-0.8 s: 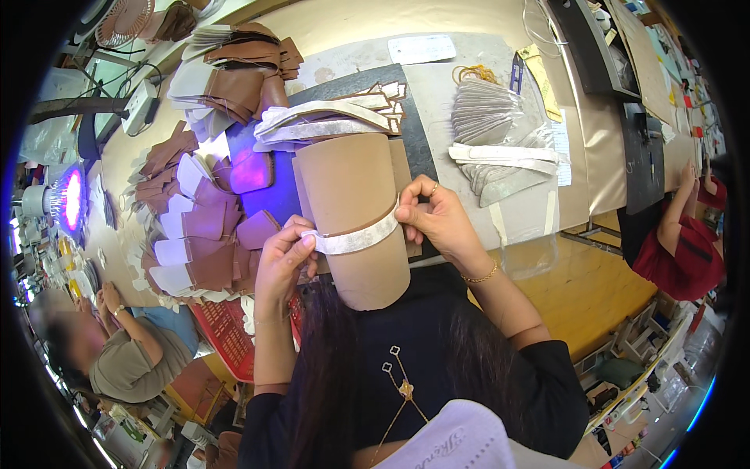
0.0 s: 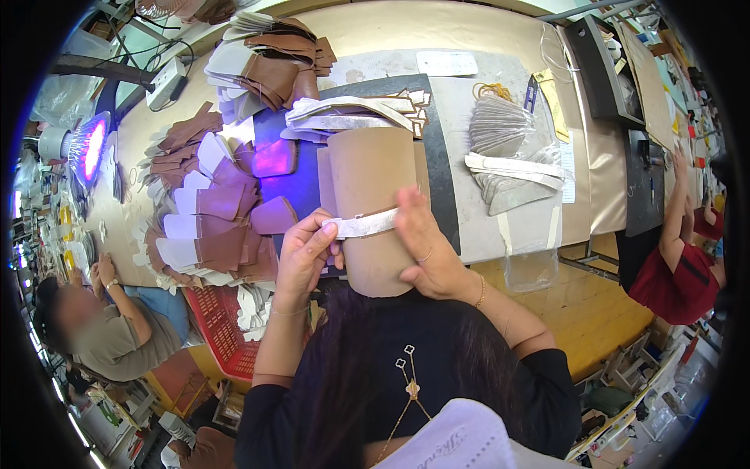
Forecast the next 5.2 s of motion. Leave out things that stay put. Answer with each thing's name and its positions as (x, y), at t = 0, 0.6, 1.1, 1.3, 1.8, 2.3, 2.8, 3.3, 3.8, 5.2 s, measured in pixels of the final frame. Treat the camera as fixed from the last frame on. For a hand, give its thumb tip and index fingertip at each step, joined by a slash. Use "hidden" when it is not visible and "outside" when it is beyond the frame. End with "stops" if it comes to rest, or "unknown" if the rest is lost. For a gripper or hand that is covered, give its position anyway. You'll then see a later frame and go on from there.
white-lined brown leather strip: (367, 224) (387, 179) (354, 107) stops
brown leather strip with grey end: hidden hidden hidden hidden hidden hidden (239, 166) (397, 218) (379, 227) (378, 230)
white reinforcing strip: hidden hidden hidden hidden (508, 161) (501, 162) (482, 165) (442, 195) (375, 220) (376, 222)
left hand: (330, 223)/(337, 232) (294, 161)/(309, 168) (284, 134)/(266, 126) (208, 175)/(204, 167) (147, 154)/(142, 151) (157, 146)/(152, 150) (179, 191)/(183, 184) (349, 214)/(350, 223) (324, 194)/(353, 220) (347, 222)/(351, 224)
right hand: (395, 278)/(393, 207) (508, 169)/(508, 157) (520, 172)/(524, 168) (518, 168)/(522, 167) (526, 171)/(525, 167) (527, 183)/(531, 178) (502, 177)/(502, 170) (468, 199)/(470, 197) (387, 214)/(402, 215) (400, 217)/(417, 213)

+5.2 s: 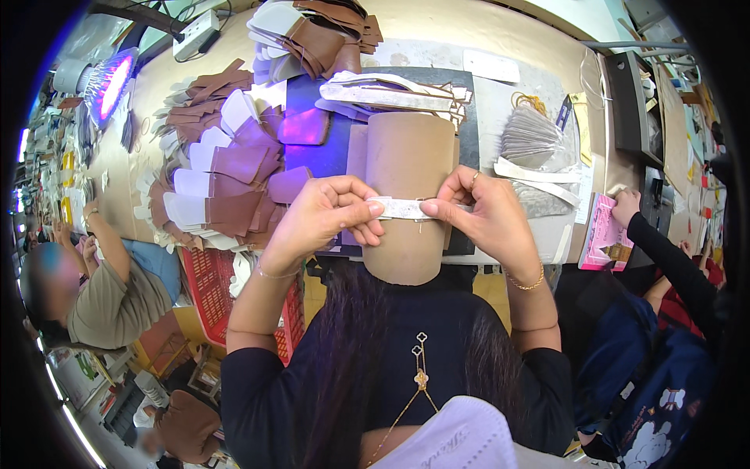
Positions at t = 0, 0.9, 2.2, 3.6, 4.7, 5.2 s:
brown leather strip with grey end: (405, 217) (400, 207) (435, 190) (458, 145) (393, 87) (393, 87)
white reinforcing strip: (405, 209) (399, 214) (434, 196) (458, 149) (392, 90) (392, 90)
white reinforcing strip: (539, 175) (539, 175) (539, 175) (544, 174) (528, 164) (604, 137)
left hand: (377, 204)/(378, 206) (357, 203)/(360, 207) (349, 202)/(352, 203) (383, 132)/(374, 127) (270, 115)/(259, 100) (114, 190)/(116, 182)
right hand: (430, 207)/(446, 206) (447, 204)/(451, 214) (376, 282)/(366, 219) (548, 194)/(532, 177) (539, 172)/(536, 161) (620, 153)/(622, 136)

